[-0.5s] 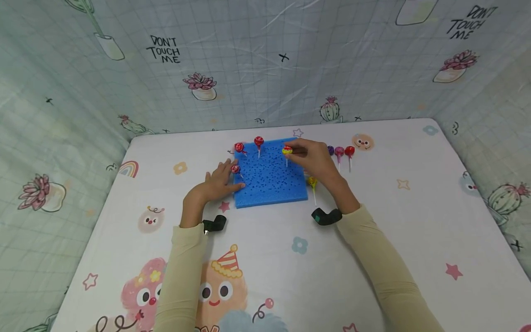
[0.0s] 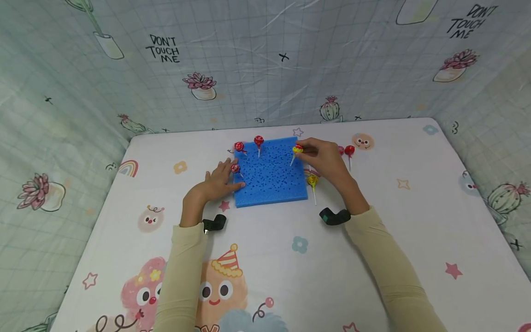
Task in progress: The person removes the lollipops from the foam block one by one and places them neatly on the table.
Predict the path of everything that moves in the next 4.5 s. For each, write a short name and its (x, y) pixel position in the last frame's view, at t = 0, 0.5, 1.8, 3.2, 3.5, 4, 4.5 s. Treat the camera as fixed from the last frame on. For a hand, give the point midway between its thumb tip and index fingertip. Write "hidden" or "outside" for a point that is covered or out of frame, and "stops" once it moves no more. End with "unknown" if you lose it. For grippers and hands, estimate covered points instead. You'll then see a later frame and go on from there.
yellow lollipop: (297, 150) (305, 150) (323, 150) (325, 173) (325, 175) (323, 168) (322, 165)
right hand: (296, 151) (304, 149) (321, 149) (325, 173) (325, 175) (323, 169) (322, 165)

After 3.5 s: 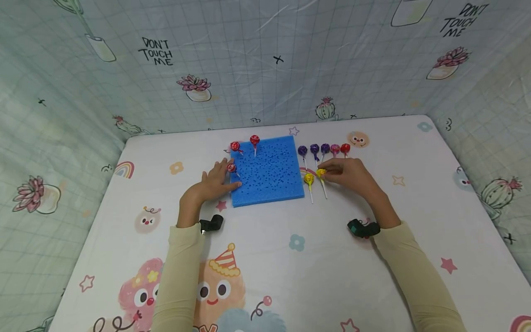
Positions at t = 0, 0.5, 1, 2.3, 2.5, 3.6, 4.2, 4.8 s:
yellow lollipop: (321, 173) (319, 167) (318, 163) (318, 171) stops
right hand: (321, 173) (319, 167) (318, 163) (319, 171) (318, 171) (318, 173) (314, 165) (282, 170)

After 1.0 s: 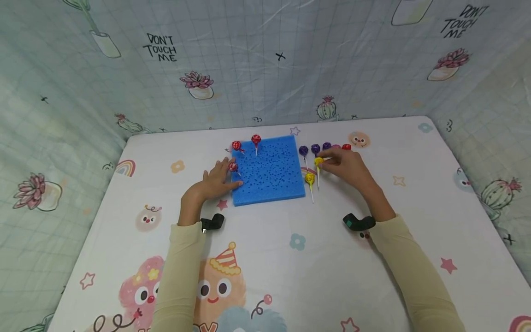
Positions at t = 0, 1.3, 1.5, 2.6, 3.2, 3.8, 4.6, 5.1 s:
yellow lollipop: (319, 162) (319, 171) stops
right hand: (319, 163) (319, 170) (319, 170) (319, 173) (315, 165) (283, 169) (237, 166) (228, 168)

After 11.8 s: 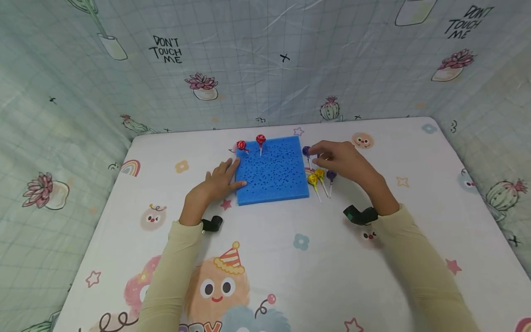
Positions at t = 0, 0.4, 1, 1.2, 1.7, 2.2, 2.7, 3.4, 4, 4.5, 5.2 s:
red lollipop: (261, 140) (261, 140) (260, 140) (260, 139) (261, 134) (265, 135) (279, 136) (309, 140) (338, 148) (341, 151) (347, 160)
right hand: (311, 157) (280, 145) (255, 139) (257, 139) (258, 132) (262, 134) (276, 136) (308, 141) (335, 149) (339, 152) (345, 160)

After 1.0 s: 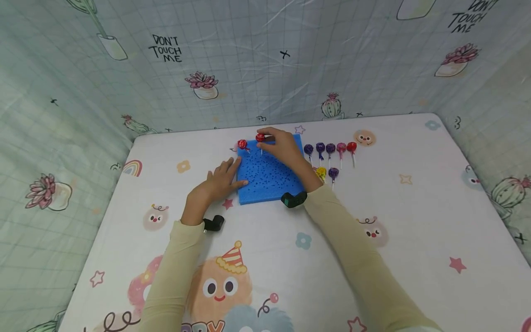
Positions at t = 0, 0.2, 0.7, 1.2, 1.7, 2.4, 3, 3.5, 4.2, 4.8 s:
red lollipop: (261, 138) (261, 137) (262, 133) (265, 134) (280, 135) (310, 138) (339, 146) (342, 149) (349, 158) (348, 168)
right hand: (256, 138) (257, 137) (259, 131) (262, 132) (277, 134) (309, 139) (336, 147) (341, 150) (347, 158) (347, 168)

